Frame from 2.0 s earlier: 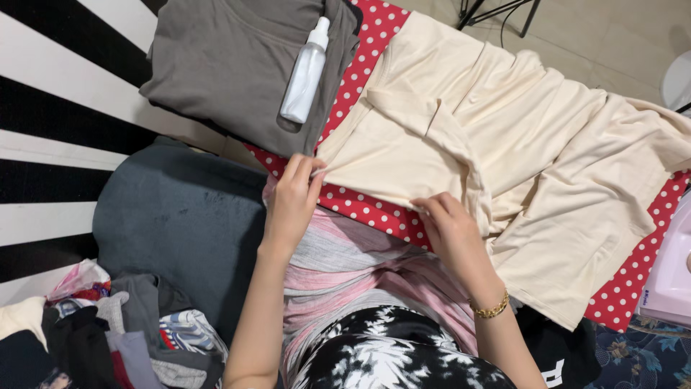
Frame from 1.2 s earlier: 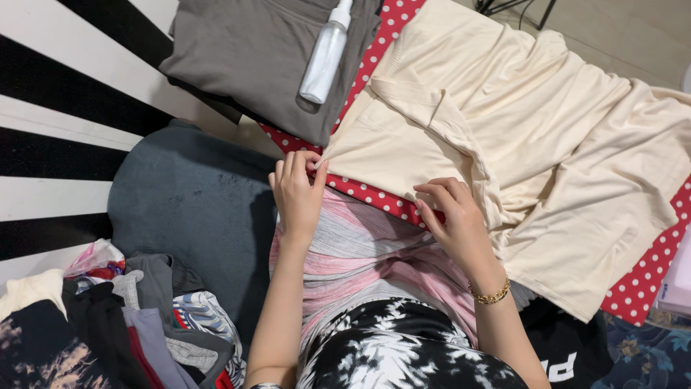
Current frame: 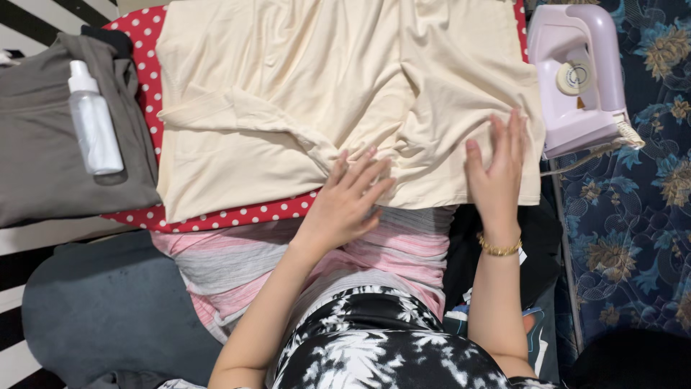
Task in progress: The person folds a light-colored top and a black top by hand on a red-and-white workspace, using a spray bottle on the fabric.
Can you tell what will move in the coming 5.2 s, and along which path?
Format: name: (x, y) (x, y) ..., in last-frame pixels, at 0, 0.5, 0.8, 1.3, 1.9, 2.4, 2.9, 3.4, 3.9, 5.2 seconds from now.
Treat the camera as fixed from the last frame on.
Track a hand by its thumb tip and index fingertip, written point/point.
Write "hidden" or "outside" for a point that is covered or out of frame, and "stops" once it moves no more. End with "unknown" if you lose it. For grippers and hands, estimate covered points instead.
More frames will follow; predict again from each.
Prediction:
cream-colored top: (348, 92) (363, 98) (364, 92) (370, 92) (368, 82) (356, 82) (343, 88) (349, 90) (336, 86) (250, 125)
left hand: (376, 213)/(390, 179) (397, 199)/(406, 183) (389, 172)/(397, 157) (395, 128)/(396, 123) (395, 96)/(394, 92) (398, 139)/(402, 111) (378, 177)/(388, 158) (344, 176)/(345, 154) (293, 185)/(281, 156) (149, 241)/(128, 248)
right hand: (468, 140)/(493, 114) (427, 203)/(438, 169) (512, 198)/(519, 168) (531, 197)/(535, 184) (581, 120)/(587, 108) (488, 147)/(502, 124) (518, 147)/(513, 134) (428, 158)/(432, 137) (388, 134)/(397, 113) (122, 63)/(123, 55)

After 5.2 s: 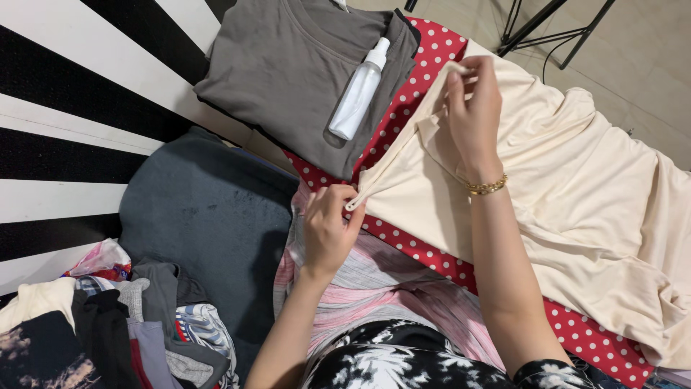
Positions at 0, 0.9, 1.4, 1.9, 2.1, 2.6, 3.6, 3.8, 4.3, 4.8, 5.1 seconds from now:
cream-colored top: (540, 189) (524, 197) (561, 188) (556, 194) (563, 201) (538, 198) (557, 209) (549, 207) (554, 210) (542, 207) (535, 205)
left hand: (365, 201)/(352, 196) (328, 178)/(316, 159) (468, 215)/(481, 198) (502, 177)/(507, 172) (507, 193)/(523, 175) (585, 257)/(610, 243) (555, 310)/(580, 296) (547, 311)/(574, 297) (550, 320)/(562, 315) (556, 265)/(578, 239) (551, 258)/(567, 228)
right hand: (452, 71)/(459, 67) (401, 227)/(407, 210) (533, 217)/(534, 204) (568, 218)/(575, 210) (583, 235)/(589, 227) outside (649, 360)/(669, 354) (625, 355)/(642, 350) (638, 378)/(641, 364) (641, 286)/(668, 270) (653, 278)/(687, 274)

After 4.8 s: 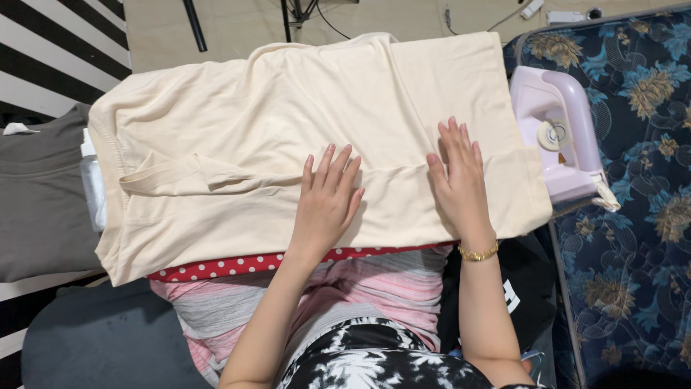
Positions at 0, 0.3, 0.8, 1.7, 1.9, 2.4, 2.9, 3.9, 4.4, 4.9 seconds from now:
cream-colored top: (313, 157) (317, 155) (317, 151) (318, 151) (320, 152) (317, 158) (320, 159) (309, 173) (305, 168) (305, 175)
left hand: (361, 191)/(356, 159) (356, 187)/(348, 155) (311, 166)/(296, 134) (298, 149)/(292, 125) (299, 148)/(291, 124) (307, 119)/(309, 98) (297, 130)/(293, 116) (354, 113)/(353, 98) (367, 125)/(370, 109) (367, 178)/(366, 168)
right hand: (431, 155)/(443, 126) (443, 139)/(470, 112) (345, 125)/(350, 94) (316, 93)/(312, 59) (309, 78)/(311, 57) (323, 111)/(323, 101) (368, 83)/(358, 70) (432, 68)/(430, 57) (492, 93)/(484, 76) (469, 174)/(465, 160)

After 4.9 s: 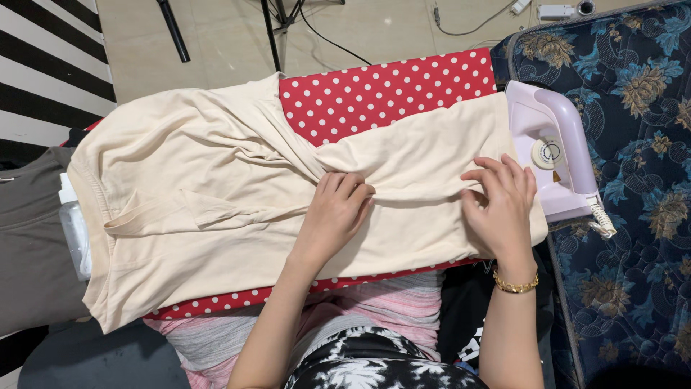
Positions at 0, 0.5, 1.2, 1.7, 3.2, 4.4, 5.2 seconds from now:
cream-colored top: (308, 200) (317, 198) (308, 196) (321, 195) (297, 211) (306, 198) (300, 202)
left hand: (371, 202)/(369, 192) (330, 192)/(328, 163) (253, 174)/(245, 145) (268, 180)/(260, 152) (144, 170)/(132, 155) (226, 205)/(208, 184) (210, 190)/(183, 163)
right hand: (472, 192)/(468, 178) (341, 161)/(343, 145) (272, 176)/(264, 162) (285, 113)/(304, 89) (262, 156)/(264, 153) (277, 118)/(308, 104) (228, 167)/(241, 149)

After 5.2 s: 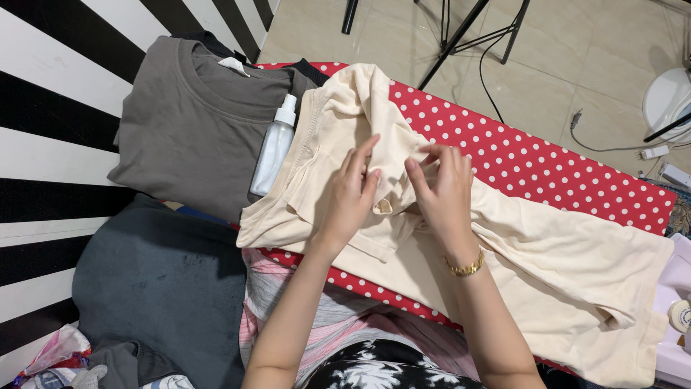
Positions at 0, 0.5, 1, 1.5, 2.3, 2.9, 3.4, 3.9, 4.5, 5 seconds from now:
cream-colored top: (453, 232) (460, 241) (454, 248) (451, 234) (462, 240) (452, 244) (443, 245) (449, 251) (451, 243) (452, 244)
left hand: (378, 171)/(376, 136) (381, 195)/(379, 170) (321, 158)/(321, 143) (361, 118)/(343, 114) (320, 99)/(302, 69) (249, 220)/(225, 200) (262, 228)/(251, 221) (347, 215)/(360, 191) (335, 203)/(336, 176) (336, 229)/(337, 217)
right hand: (407, 163)/(423, 154) (421, 133)/(426, 135) (341, 231)/(340, 218) (426, 169)/(439, 154) (436, 176)/(452, 162) (378, 223)/(380, 205) (372, 227)/(380, 210) (370, 247)/(389, 229) (376, 255)/(377, 242) (376, 255)/(371, 246)

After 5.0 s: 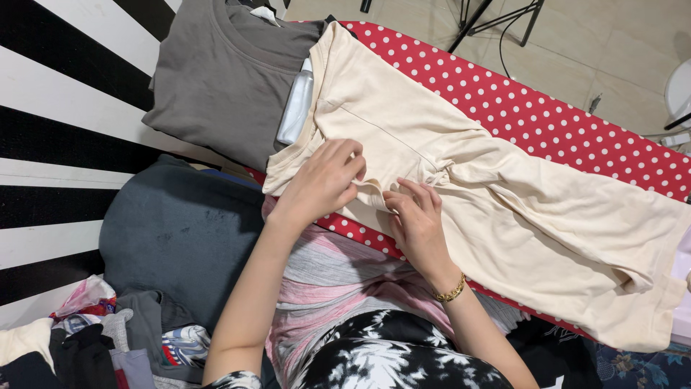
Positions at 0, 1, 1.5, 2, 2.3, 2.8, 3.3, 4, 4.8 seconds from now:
left hand: (354, 185)/(356, 174) (332, 178)/(347, 158) (314, 197)/(329, 179) (351, 110)/(338, 105) (380, 147)/(378, 118) (441, 188)/(448, 161) (444, 175)/(437, 163) (441, 95)/(436, 92) (531, 234)/(552, 218)
right hand: (392, 214)/(388, 204) (432, 198)/(431, 185) (424, 212)/(417, 194) (426, 150)/(435, 145) (456, 164)/(462, 155) (508, 210)/(524, 200) (520, 234)/(525, 229) (588, 182)/(591, 181) (567, 270)/(589, 254)

